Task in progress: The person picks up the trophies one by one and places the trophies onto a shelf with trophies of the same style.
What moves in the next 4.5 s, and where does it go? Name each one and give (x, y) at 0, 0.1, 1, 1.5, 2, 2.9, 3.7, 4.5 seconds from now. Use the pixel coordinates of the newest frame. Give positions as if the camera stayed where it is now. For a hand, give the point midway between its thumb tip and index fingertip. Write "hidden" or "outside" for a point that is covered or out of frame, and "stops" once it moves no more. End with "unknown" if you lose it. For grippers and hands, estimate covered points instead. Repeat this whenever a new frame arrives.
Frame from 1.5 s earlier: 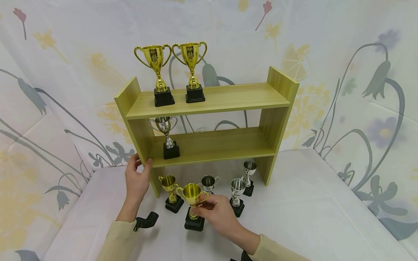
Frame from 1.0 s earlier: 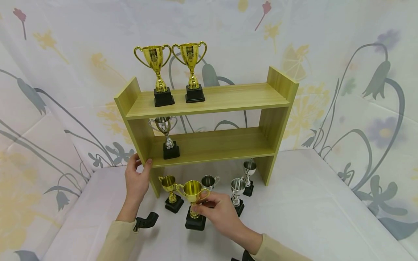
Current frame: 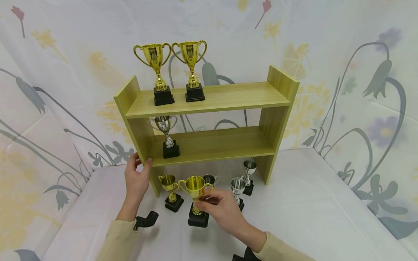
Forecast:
gold trophy with black base: (197, 201) (197, 201) (204, 190) (207, 185) (209, 179) (215, 169) (222, 161) (233, 149)
right hand: (197, 201) (197, 201) (205, 190) (207, 185) (208, 179) (215, 171) (222, 162) (231, 150)

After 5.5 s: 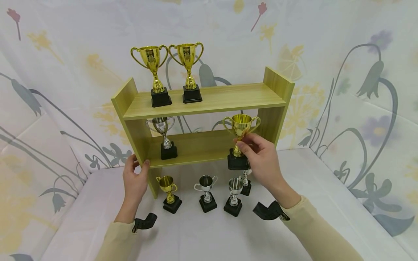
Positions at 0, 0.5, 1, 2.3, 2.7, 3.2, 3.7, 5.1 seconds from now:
gold trophy with black base: (240, 141) (246, 132) (254, 119) (261, 91) (260, 79) (252, 77) (245, 76) (233, 73)
right hand: (238, 141) (244, 132) (252, 120) (259, 88) (258, 78) (249, 75) (242, 74) (231, 73)

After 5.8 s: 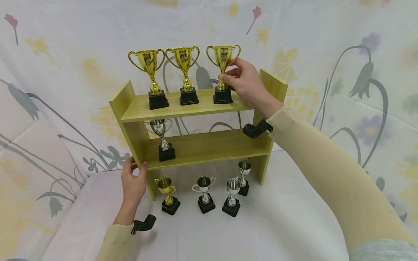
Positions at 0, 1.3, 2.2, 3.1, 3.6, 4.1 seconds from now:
right hand: (221, 72) (216, 71) (216, 72) (229, 72) (232, 75) (233, 80)

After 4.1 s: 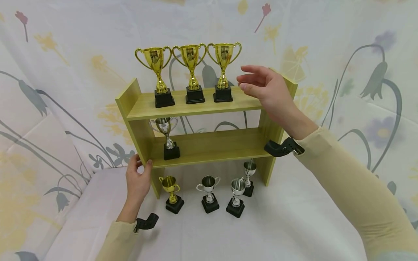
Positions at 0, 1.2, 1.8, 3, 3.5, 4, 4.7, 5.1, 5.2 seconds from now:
right hand: (241, 78) (227, 120) (212, 154) (188, 199) (186, 208) (186, 208) (184, 201) (182, 199) (181, 198)

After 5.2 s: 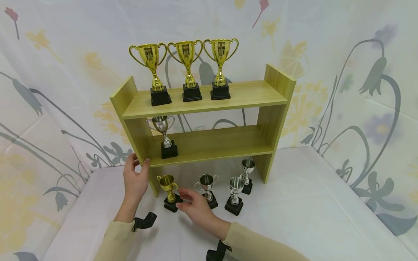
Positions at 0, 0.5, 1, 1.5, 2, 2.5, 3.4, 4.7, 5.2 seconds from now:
right hand: (179, 196) (178, 195) (176, 192) (173, 193) stops

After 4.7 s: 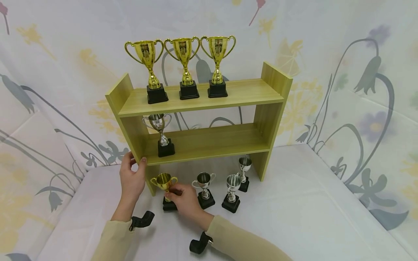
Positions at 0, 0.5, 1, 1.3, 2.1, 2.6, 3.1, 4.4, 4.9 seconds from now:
gold trophy with black base: (166, 191) (166, 191) (164, 191) (163, 192) (163, 191) (163, 190) (164, 189) (173, 181) (176, 177)
right hand: (168, 192) (168, 193) (165, 192) (164, 194) (164, 192) (163, 192) (164, 191) (172, 183) (176, 179)

